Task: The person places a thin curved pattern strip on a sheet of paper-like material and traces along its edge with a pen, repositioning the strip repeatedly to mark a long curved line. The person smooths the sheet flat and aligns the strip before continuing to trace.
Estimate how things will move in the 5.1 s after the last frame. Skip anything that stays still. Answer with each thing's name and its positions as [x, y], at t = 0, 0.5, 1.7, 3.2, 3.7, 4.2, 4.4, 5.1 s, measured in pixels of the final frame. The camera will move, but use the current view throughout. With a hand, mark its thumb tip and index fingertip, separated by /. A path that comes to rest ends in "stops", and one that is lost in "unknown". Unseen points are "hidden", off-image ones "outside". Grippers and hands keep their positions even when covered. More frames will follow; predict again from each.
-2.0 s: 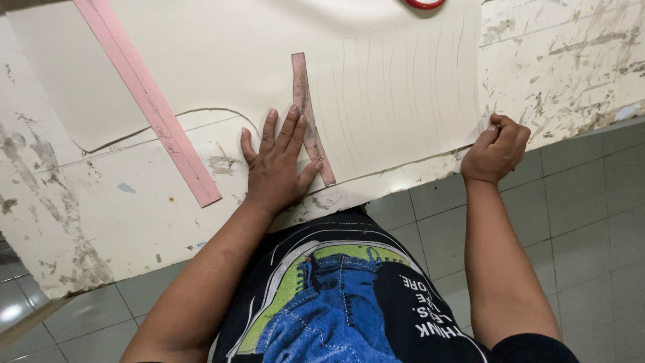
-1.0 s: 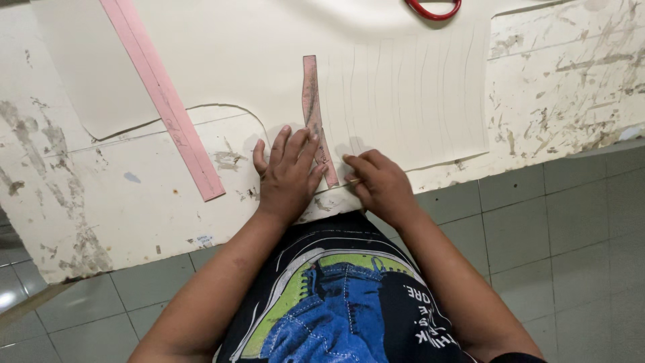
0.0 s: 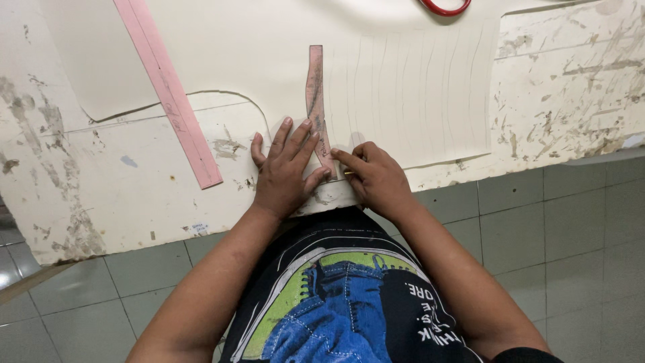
small thin pen: [348, 173] [348, 174] hidden [312, 57] [314, 39] [325, 42] [329, 96] [341, 166]
left hand: [327, 172]/[316, 136] [328, 171]/[315, 137] [347, 159]/[333, 130] [323, 150]/[320, 111] [323, 144]/[327, 117] [327, 156]/[324, 101] [329, 159]/[322, 110] [332, 170]/[320, 111]
right hand: [347, 175]/[333, 152] [344, 179]/[332, 151] [322, 122]/[324, 121] [313, 54]/[315, 55] [314, 37]/[316, 37] [328, 45]/[330, 44] [332, 98]/[331, 96] [350, 180]/[346, 173]

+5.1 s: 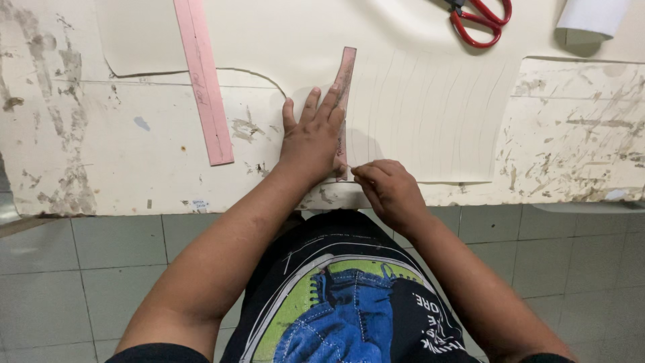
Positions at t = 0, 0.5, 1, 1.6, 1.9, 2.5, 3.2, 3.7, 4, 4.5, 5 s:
curved pink pattern strip: [342, 113] [341, 113] [341, 112] [340, 113] [341, 113] [341, 112] [340, 113] [341, 113] [341, 112] [340, 113] [313, 116]
small thin pen: [352, 168] [354, 163] [354, 157] [350, 184] [349, 184] [342, 179] [343, 169] [342, 162] [337, 126] [341, 115] hidden
left hand: [340, 172]/[339, 113] [339, 171]/[339, 113] [338, 169]/[339, 114] [337, 171]/[339, 114] [339, 170]/[339, 113] [339, 170]/[340, 113] [339, 187]/[339, 108] [342, 186]/[338, 100] [337, 184]/[339, 99] [338, 186]/[338, 97] [317, 184]/[311, 107]
right hand: [358, 184]/[356, 176] [355, 168]/[356, 163] [356, 163]/[353, 158] [355, 197]/[352, 188] [356, 197]/[353, 188] [347, 190]/[344, 182] [349, 172]/[347, 167] [346, 166]/[345, 161] [340, 135]/[339, 129] [346, 118]/[345, 114] [344, 167]/[336, 148]

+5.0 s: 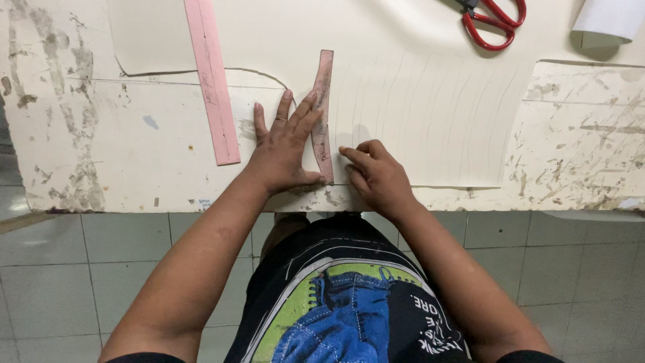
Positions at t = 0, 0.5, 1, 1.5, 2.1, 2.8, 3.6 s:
left hand: [322, 185]/[319, 108] [320, 182]/[319, 107] [319, 183]/[318, 108] [320, 181]/[317, 108] [321, 179]/[320, 108] [345, 158]/[346, 139] [339, 130]/[319, 91]
right hand: [350, 169]/[342, 150] [337, 183]/[331, 155] [336, 185]/[332, 154] [335, 185]/[332, 154] [352, 154]/[349, 139] [313, 116]/[316, 113] [330, 52]/[332, 54]

